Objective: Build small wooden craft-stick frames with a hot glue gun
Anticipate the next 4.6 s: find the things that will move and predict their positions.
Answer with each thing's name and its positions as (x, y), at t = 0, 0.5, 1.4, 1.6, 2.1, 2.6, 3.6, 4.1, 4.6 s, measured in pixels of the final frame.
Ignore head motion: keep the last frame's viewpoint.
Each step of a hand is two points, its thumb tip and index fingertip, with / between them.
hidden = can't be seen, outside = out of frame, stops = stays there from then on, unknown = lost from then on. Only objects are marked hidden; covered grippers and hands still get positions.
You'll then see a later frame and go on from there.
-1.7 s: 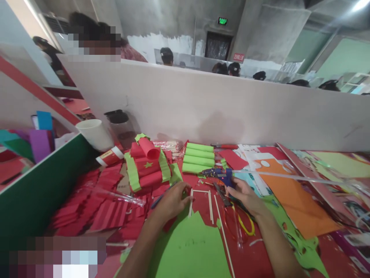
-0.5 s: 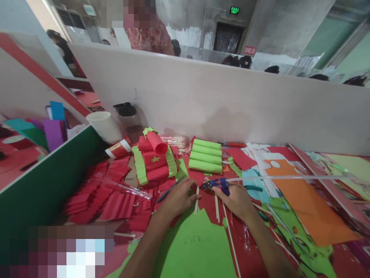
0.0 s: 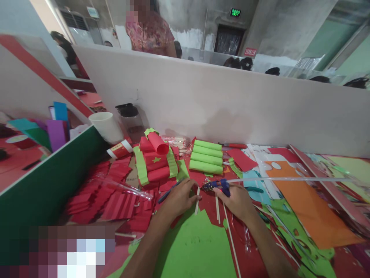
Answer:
blue hot glue gun: (219, 185) (219, 186) (237, 185) (236, 187) (235, 187) (234, 187) (236, 187) (252, 176) (251, 175)
left hand: (200, 198)/(198, 191) (200, 197)/(198, 191) (200, 197)/(198, 191) (201, 197)/(198, 191) (201, 198)/(198, 191) (212, 206)/(215, 205) (220, 217)/(222, 215) (216, 211)/(221, 208) (201, 197)/(199, 183)
right hand: (215, 188)/(220, 194) (216, 190)/(218, 196) (234, 187)/(240, 195) (232, 189)/(239, 196) (231, 188)/(239, 197) (231, 189)/(238, 196) (233, 189)/(239, 196) (252, 188)/(252, 188) (255, 184)/(260, 186)

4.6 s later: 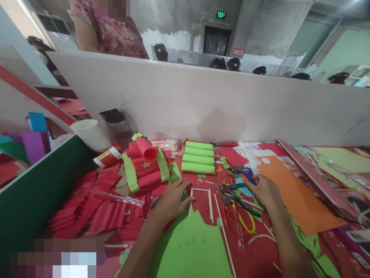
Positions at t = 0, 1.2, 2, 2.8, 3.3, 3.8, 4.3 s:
left hand: (193, 198)/(192, 184) (194, 202)/(191, 190) (194, 201)/(192, 190) (194, 201)/(192, 190) (195, 201)/(192, 190) (194, 206)/(192, 188) (197, 219)/(199, 218)
right hand: (246, 180)/(252, 182) (209, 183)/(206, 184) (199, 188)/(197, 190) (212, 214)/(206, 184) (211, 220)/(204, 185) (211, 221)/(206, 185) (217, 203)/(214, 196)

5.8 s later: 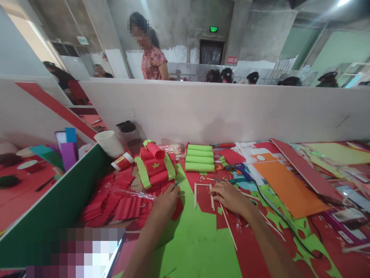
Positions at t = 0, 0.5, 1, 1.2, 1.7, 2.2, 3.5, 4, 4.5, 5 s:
short wooden stick: (181, 195) (203, 197) (208, 200) (206, 202) (203, 206) (204, 206) (204, 204) stops
left hand: (175, 194)/(178, 196) (199, 198)/(200, 201) (202, 203)/(204, 204) (200, 203)/(202, 204) (187, 198)/(195, 197) (193, 200)/(197, 201) (196, 206)/(199, 193) (199, 206)/(199, 193) stops
right hand: (214, 197)/(211, 197) (205, 200)/(205, 200) (209, 202)/(210, 203) (207, 204)/(208, 206) (209, 206)/(210, 210) (208, 208)/(207, 207) (212, 207)/(208, 194) stops

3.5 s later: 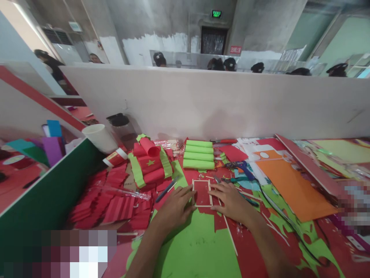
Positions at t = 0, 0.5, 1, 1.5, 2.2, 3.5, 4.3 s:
left hand: (194, 207)/(198, 193) (197, 208)/(198, 193) (197, 206)/(198, 195) (197, 204)/(198, 193) (204, 206)/(208, 205) (195, 203)/(198, 201) (194, 203)/(197, 202)

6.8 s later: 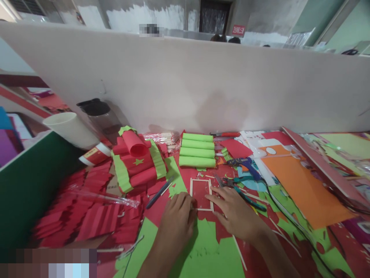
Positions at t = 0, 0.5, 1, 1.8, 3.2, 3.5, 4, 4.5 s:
blue hot glue gun: (242, 163) (242, 163) (242, 163) (242, 163) (243, 162) (242, 162) (257, 148) (219, 172)
right hand: (216, 211)/(204, 197) (216, 211)/(206, 200) (215, 212)/(207, 202) (213, 212)/(207, 204) (251, 168)/(257, 170) (248, 167)/(254, 172) (262, 157)/(263, 161) (223, 186)/(219, 187)

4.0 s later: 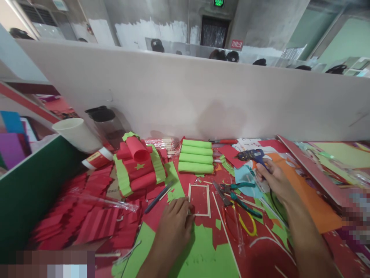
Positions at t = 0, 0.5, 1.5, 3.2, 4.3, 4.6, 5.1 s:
blue hot glue gun: (253, 156) (216, 178) (211, 179) (211, 203) stops
left hand: (190, 215)/(194, 214) (190, 214)/(194, 214) (191, 212)/(194, 212) (188, 214)/(192, 205) (189, 216)/(191, 199) stops
right hand: (257, 165)/(258, 168) (219, 191)/(217, 193) (214, 192)/(211, 194) (211, 212)/(214, 210) (206, 209)/(213, 208) (206, 209)/(214, 208) (208, 206)/(216, 208)

